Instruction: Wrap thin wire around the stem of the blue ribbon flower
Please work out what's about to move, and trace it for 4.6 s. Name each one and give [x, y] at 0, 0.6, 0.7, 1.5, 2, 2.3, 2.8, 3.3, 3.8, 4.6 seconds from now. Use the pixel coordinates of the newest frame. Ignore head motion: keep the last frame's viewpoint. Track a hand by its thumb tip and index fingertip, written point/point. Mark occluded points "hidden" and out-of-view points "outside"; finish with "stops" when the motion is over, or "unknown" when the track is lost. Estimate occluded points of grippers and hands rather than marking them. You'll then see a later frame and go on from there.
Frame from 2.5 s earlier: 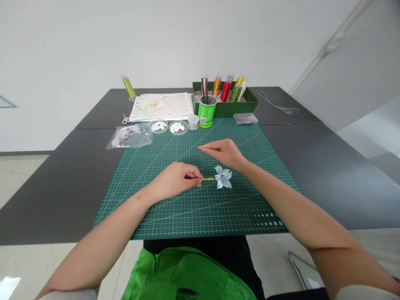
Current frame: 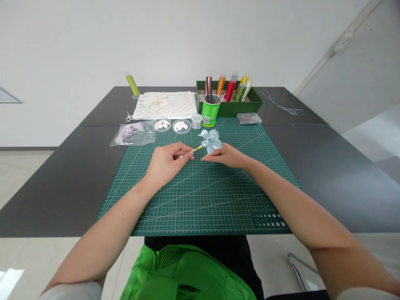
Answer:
blue ribbon flower with stem: [207, 143] [197, 134] [195, 131] [209, 163] [221, 177] [221, 173] [219, 173] [219, 174] [221, 173] [210, 147]
thin green wire: [198, 156] [195, 158] [194, 154] [203, 165] [205, 162] [204, 163] [206, 163] [208, 165] [205, 163] hidden
left hand: [191, 153]/[194, 154] [185, 147]/[188, 145] [184, 145]/[187, 142] [194, 168]/[198, 172] [199, 180]/[204, 186] [203, 182]/[206, 185] [205, 181]/[204, 190] [205, 181]/[205, 190] [203, 183]/[205, 188] [196, 158]/[196, 153]
right hand: [203, 161]/[202, 162] [206, 170]/[201, 172] [204, 164]/[200, 167] [213, 168]/[206, 167] [207, 148]/[202, 148] [205, 150]/[200, 149] [211, 150]/[205, 149] [215, 152]/[210, 151] [207, 149]/[203, 149] unknown

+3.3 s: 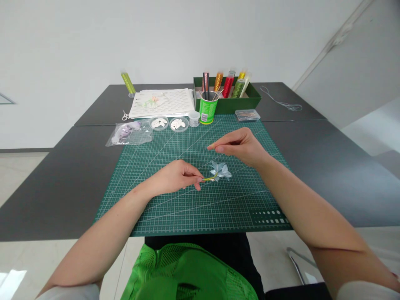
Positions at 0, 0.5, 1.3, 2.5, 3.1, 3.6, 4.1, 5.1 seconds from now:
blue ribbon flower with stem: [217, 172] [219, 171] [208, 145] [192, 126] [224, 180] [221, 167] [196, 125] [215, 168]
thin green wire: [206, 163] [204, 161] hidden [189, 150] [201, 167] [202, 162] [196, 157] [200, 164]
left hand: [204, 180]/[203, 188] [202, 181]/[204, 186] [193, 156]/[194, 151] [184, 144]/[184, 139] [204, 187]/[205, 190] [202, 178]/[202, 180] [189, 147]/[188, 150] [201, 180]/[201, 185]
right hand: [212, 150]/[208, 149] [205, 147]/[201, 147] unknown

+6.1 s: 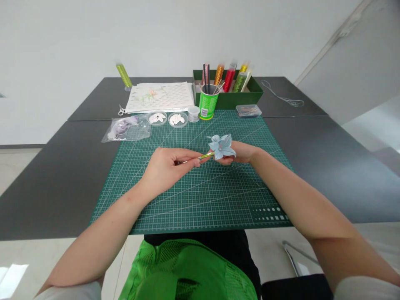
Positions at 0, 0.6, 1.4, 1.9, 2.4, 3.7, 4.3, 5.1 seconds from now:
blue ribbon flower with stem: [217, 149] [204, 130] [215, 160] [224, 172] [207, 132] [223, 169] [215, 148] [203, 130]
left hand: [199, 161]/[203, 158] [190, 148]/[194, 142] [195, 166]/[198, 170] [200, 176]/[204, 181] [188, 148]/[190, 148] [199, 171]/[201, 175] [197, 157]/[201, 155] [188, 147]/[192, 141]
right hand: [211, 150]/[215, 160] [196, 151]/[185, 152] [209, 147]/[200, 147] [207, 138]/[202, 139] unknown

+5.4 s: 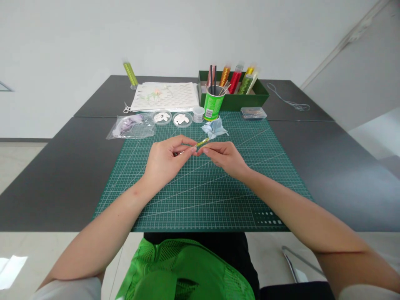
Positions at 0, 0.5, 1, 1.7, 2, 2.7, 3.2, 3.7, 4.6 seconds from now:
blue ribbon flower with stem: [211, 132] [224, 149] [213, 132] [223, 166] [230, 177] [212, 133] [195, 121] [221, 167] [218, 146]
thin green wire: hidden hidden [195, 150] [207, 157] [210, 157] [200, 155] [194, 154] [204, 156] hidden
left hand: [195, 148]/[198, 146] [205, 163]/[201, 164] [193, 147]/[192, 147] [198, 166]/[198, 169] [204, 175]/[203, 179] [190, 145]/[191, 145] [185, 139]/[184, 140] [199, 168]/[199, 171] [198, 153]/[201, 149]
right hand: [201, 149]/[198, 158] [202, 147]/[201, 154] [200, 157]/[194, 161] [220, 149]/[208, 153] [215, 138]/[208, 145] unknown

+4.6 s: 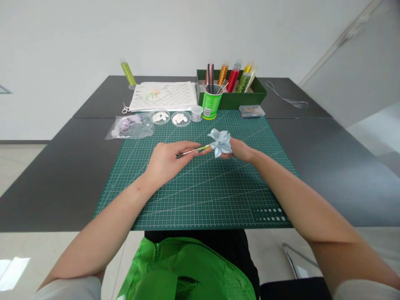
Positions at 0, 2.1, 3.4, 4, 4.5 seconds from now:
blue ribbon flower with stem: [216, 144] [214, 139] [224, 168] [215, 142] [208, 133]
left hand: [196, 152]/[199, 148] [194, 150]/[195, 145] [200, 168]/[202, 170] [194, 151]/[199, 147] [191, 146]/[196, 143]
right hand: [214, 132]/[204, 157] [204, 153]/[202, 155] [223, 128]/[204, 141] [211, 146]/[207, 163] [210, 133]/[203, 136]

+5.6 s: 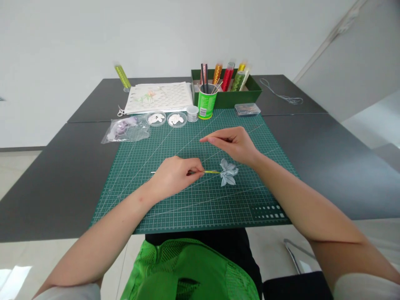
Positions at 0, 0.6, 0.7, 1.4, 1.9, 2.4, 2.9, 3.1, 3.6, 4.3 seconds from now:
blue ribbon flower with stem: [224, 172] [215, 147] [204, 131] [207, 144] [217, 165] [212, 144] [205, 136] [206, 135] [201, 129] [208, 144]
thin green wire: [202, 156] [194, 149] [192, 148] [196, 158] [197, 157] hidden hidden hidden [189, 149] [193, 157]
left hand: [201, 173]/[201, 176] [193, 156]/[194, 158] [187, 146]/[187, 147] [191, 155]/[191, 157] [196, 168]/[196, 172] [192, 153]/[194, 150] [188, 148]/[191, 145] [188, 148]/[192, 144] [185, 145]/[189, 140] [190, 154]/[191, 155]
right hand: [206, 139]/[200, 143] [200, 149]/[198, 153] [199, 153]/[196, 157] [214, 166]/[200, 167] [213, 142]/[199, 148] [214, 128]/[203, 159] [217, 120]/[206, 148] [216, 119]/[215, 134] [194, 155]/[190, 157] [208, 167]/[196, 168]

